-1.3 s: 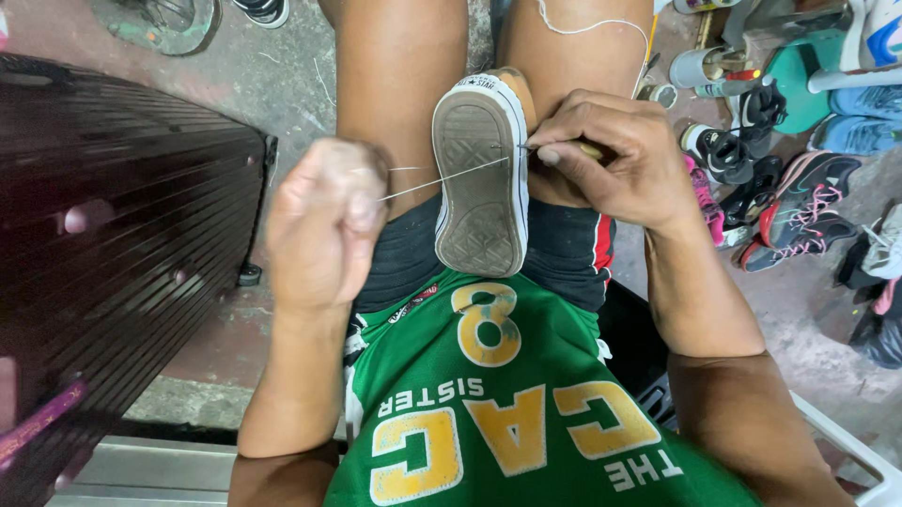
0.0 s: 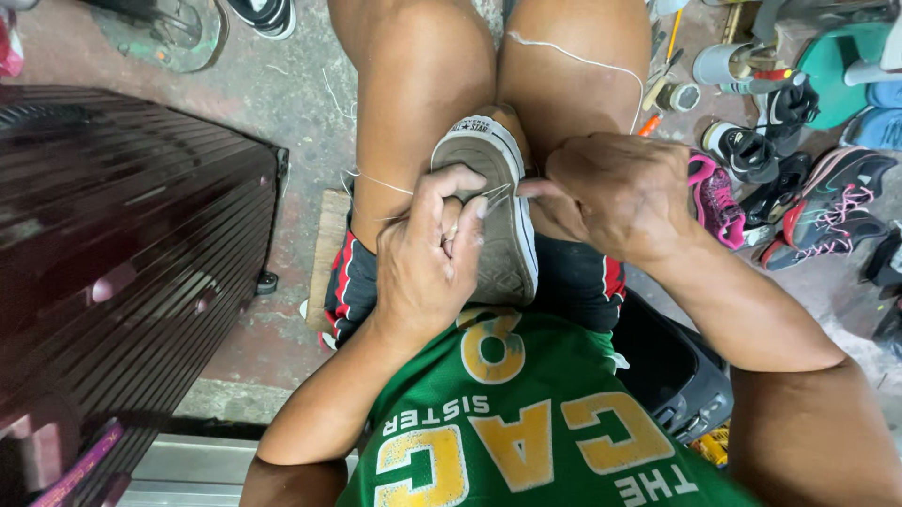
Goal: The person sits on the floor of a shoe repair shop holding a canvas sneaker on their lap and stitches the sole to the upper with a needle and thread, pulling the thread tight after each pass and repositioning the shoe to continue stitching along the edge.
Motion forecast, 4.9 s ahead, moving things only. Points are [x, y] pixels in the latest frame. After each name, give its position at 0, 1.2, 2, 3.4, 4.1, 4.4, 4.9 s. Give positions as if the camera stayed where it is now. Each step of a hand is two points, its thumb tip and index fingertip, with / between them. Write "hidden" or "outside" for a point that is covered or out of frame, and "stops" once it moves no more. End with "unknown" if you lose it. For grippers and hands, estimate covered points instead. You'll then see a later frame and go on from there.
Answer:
tan canvas sneaker with white-edged sole: [486, 204] [521, 213] [502, 219] [501, 267] [487, 240] [486, 240] [478, 251]
stitching awl with brass-colored handle: hidden [583, 224] [556, 232] hidden [610, 225] [585, 212] [539, 189]
white stitching thread: [493, 194] [513, 215] [485, 213] [515, 241] [444, 230] [466, 229] [459, 228]
left hand: [480, 206]/[467, 179] [491, 212]/[485, 181] [426, 216]/[434, 184] [477, 220]/[485, 182] [482, 234]/[451, 158] [497, 242]/[428, 161] [503, 259]/[416, 172]
right hand: [522, 189]/[577, 186] [545, 223]/[554, 205] [526, 216]/[536, 198] [561, 257]/[565, 253] [555, 218]/[552, 203] [498, 220]/[486, 209] [471, 204]/[479, 197]

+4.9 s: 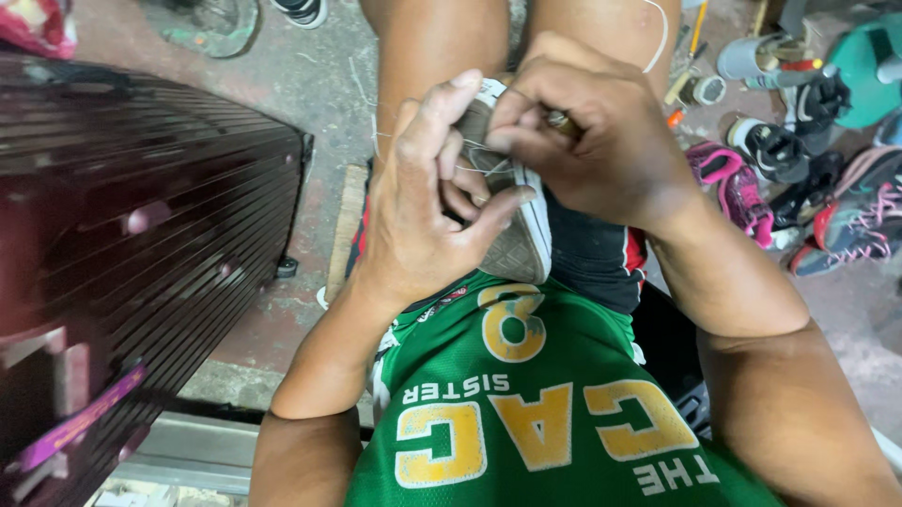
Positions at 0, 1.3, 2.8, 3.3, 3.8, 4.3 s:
tan canvas sneaker with white-edged sole: [500, 176] [515, 153] [497, 152] [501, 139] [514, 130] [515, 134]
white stitching thread: [482, 158] hidden [476, 131] [426, 147] [443, 124] [485, 134]
left hand: [523, 195]/[447, 81] [514, 168]/[450, 47] [430, 159]/[432, 156] [334, 131]/[292, 187] [396, 138]/[348, 81] [463, 139]/[422, 170]

